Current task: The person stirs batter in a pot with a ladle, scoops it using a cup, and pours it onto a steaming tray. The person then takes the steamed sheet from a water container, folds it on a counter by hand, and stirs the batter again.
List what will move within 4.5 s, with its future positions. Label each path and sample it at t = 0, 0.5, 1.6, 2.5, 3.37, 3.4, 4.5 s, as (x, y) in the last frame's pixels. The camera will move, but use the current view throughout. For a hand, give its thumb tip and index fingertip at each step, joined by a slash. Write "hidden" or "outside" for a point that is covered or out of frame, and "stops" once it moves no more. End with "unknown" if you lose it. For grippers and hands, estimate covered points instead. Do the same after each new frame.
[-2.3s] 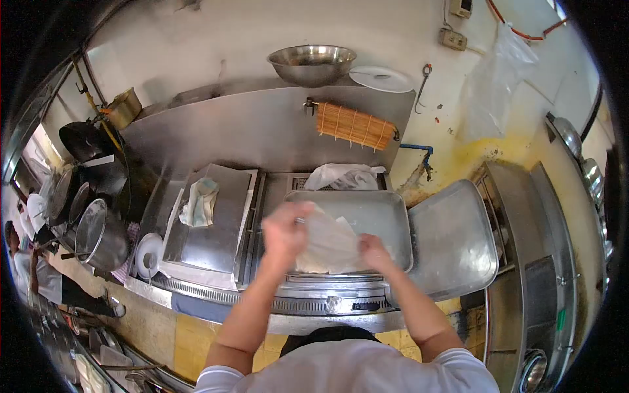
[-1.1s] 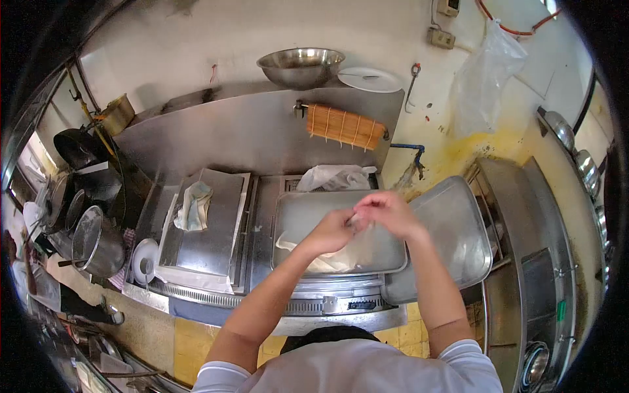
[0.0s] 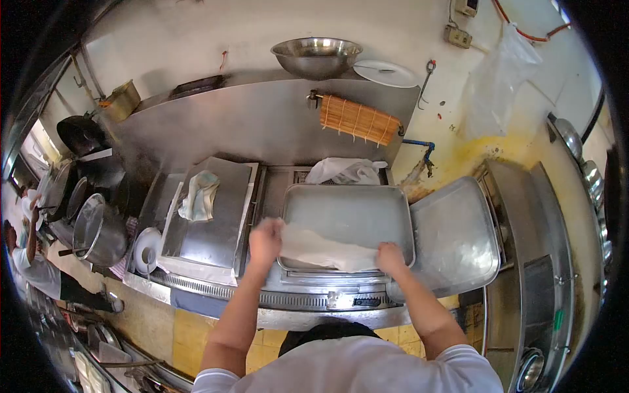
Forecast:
white steaming cloth: (326, 252) (343, 255) (342, 250) (344, 247) (339, 247) (343, 253) (325, 247)
left hand: (280, 229)/(281, 225) (336, 226)/(340, 221) (345, 200)/(347, 191) (327, 214)/(337, 203) (331, 227)/(334, 223) (336, 223)/(339, 218) (297, 229)/(308, 217)
right hand: (378, 251)/(378, 248) (343, 226)/(338, 226) (348, 226)/(339, 225) (348, 222)/(341, 210) (348, 231)/(346, 225) (339, 226)/(336, 221) (353, 245)/(350, 237)

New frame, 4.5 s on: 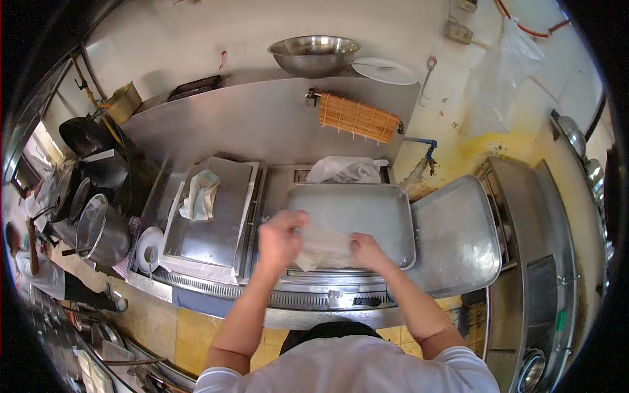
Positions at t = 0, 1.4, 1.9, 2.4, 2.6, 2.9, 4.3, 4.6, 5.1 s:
white steaming cloth: (322, 247) (316, 241) (354, 249) (378, 225) (368, 213) (341, 235) (341, 225) stops
left hand: (294, 229)/(304, 217) (274, 215)/(281, 203) (344, 231)/(345, 237) (289, 241)/(284, 245) (239, 204)/(238, 207) (238, 210)/(241, 207) (304, 280)/(306, 273) (308, 317)/(306, 310) (268, 359)/(263, 353)
right hand: (352, 244)/(349, 237) (360, 250)/(357, 249) (352, 218)/(356, 222) (466, 164)/(463, 169) (488, 167)/(484, 171) (453, 212)/(450, 216) (344, 283)/(352, 268) (321, 285)/(324, 269) (278, 346)/(268, 330)

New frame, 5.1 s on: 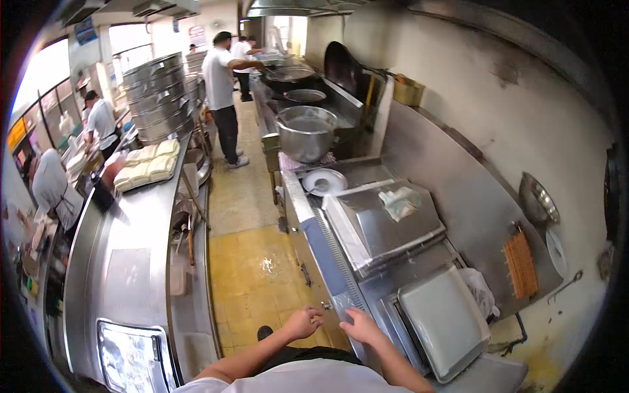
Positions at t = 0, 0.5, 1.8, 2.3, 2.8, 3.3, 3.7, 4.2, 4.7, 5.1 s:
left hand: (322, 322)/(322, 316) (231, 292)/(231, 286) (151, 254)/(150, 256) (105, 291)/(106, 297) (104, 296)/(103, 300) (103, 295)/(102, 298) (102, 293)/(102, 298) (98, 291)/(99, 296) (102, 293)/(103, 298) (98, 289)/(99, 292)
right hand: (340, 324)/(347, 311) (239, 290)/(246, 277) (149, 243)/(147, 243) (134, 255)/(133, 254) (122, 260)/(123, 259) (119, 262)/(119, 261) (107, 267)/(106, 266) (105, 271)/(108, 275) (109, 250)/(111, 252) (108, 241)/(110, 242)

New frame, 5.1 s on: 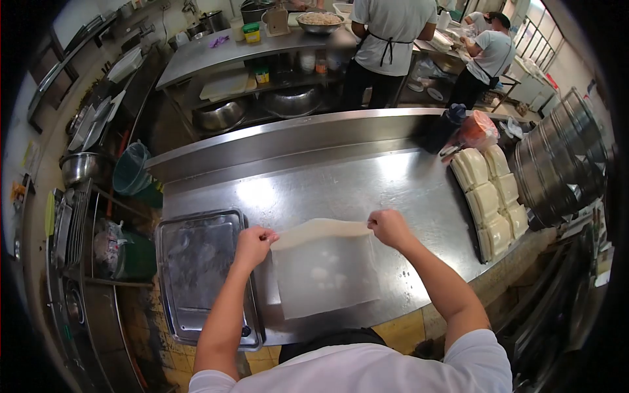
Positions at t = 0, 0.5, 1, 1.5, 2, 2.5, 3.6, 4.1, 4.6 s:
steamed rice noodle sheet: (325, 265) (326, 275) (322, 270) (333, 269) (321, 276) (329, 273) (331, 295) (325, 308) (331, 302)
left hand: (276, 238)/(272, 236) (282, 289)/(281, 284) (267, 277)/(265, 270) (282, 257)/(278, 249) (285, 261)/(280, 258) (286, 259)/(282, 259) (283, 317)/(283, 310) (276, 325)/(274, 320) (284, 314)/(277, 303)
right hand: (372, 223)/(371, 223) (350, 269)/(351, 252) (330, 268)/(342, 244) (289, 275)/(298, 251) (316, 246)/(318, 232) (360, 246)/(352, 244) (388, 291)/(387, 287) (344, 305)/(342, 296) (286, 306)/(288, 300)

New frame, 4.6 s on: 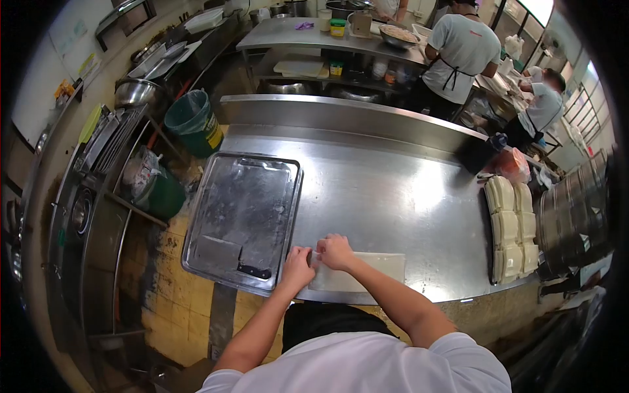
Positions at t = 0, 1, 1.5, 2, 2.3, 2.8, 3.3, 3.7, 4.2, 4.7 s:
steamed rice noodle sheet: (356, 271) (381, 275) (388, 259) (228, 238) (206, 219) (253, 220) (253, 221) (254, 221) (243, 215) (245, 218)
left hand: (315, 263)/(311, 252) (362, 258)/(354, 262) (397, 236)/(384, 240) (205, 178)/(199, 179) (222, 186)/(218, 186) (235, 202)/(233, 200) (217, 206)/(211, 211) (216, 202)/(213, 204) (201, 195)/(199, 196) (204, 202)/(199, 199)
right hand: (319, 257)/(322, 252) (404, 304)/(405, 298) (399, 294)/(400, 288) (277, 248)/(280, 242) (247, 210)/(251, 206) (277, 212)/(275, 211) (282, 217)/(279, 212) (280, 215)/(277, 211) (271, 212)/(267, 206) (279, 215)/(283, 208)

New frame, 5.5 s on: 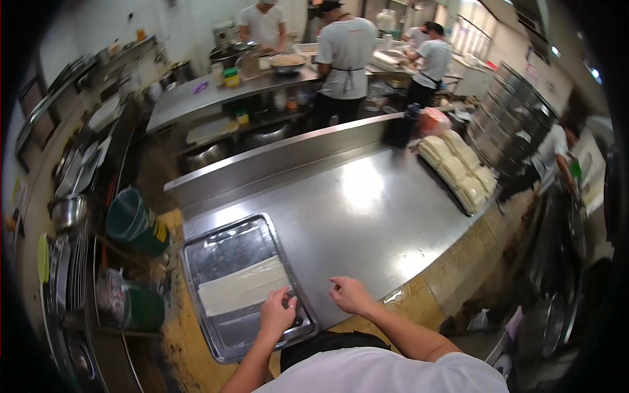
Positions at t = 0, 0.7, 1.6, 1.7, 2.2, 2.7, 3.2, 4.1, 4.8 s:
left hand: (294, 300)/(288, 288) (429, 342)/(431, 331) outside outside outside outside outside (457, 389)/(461, 382) (518, 320)/(518, 313)
right hand: (331, 290)/(332, 279) (441, 344)/(442, 338) outside outside unknown

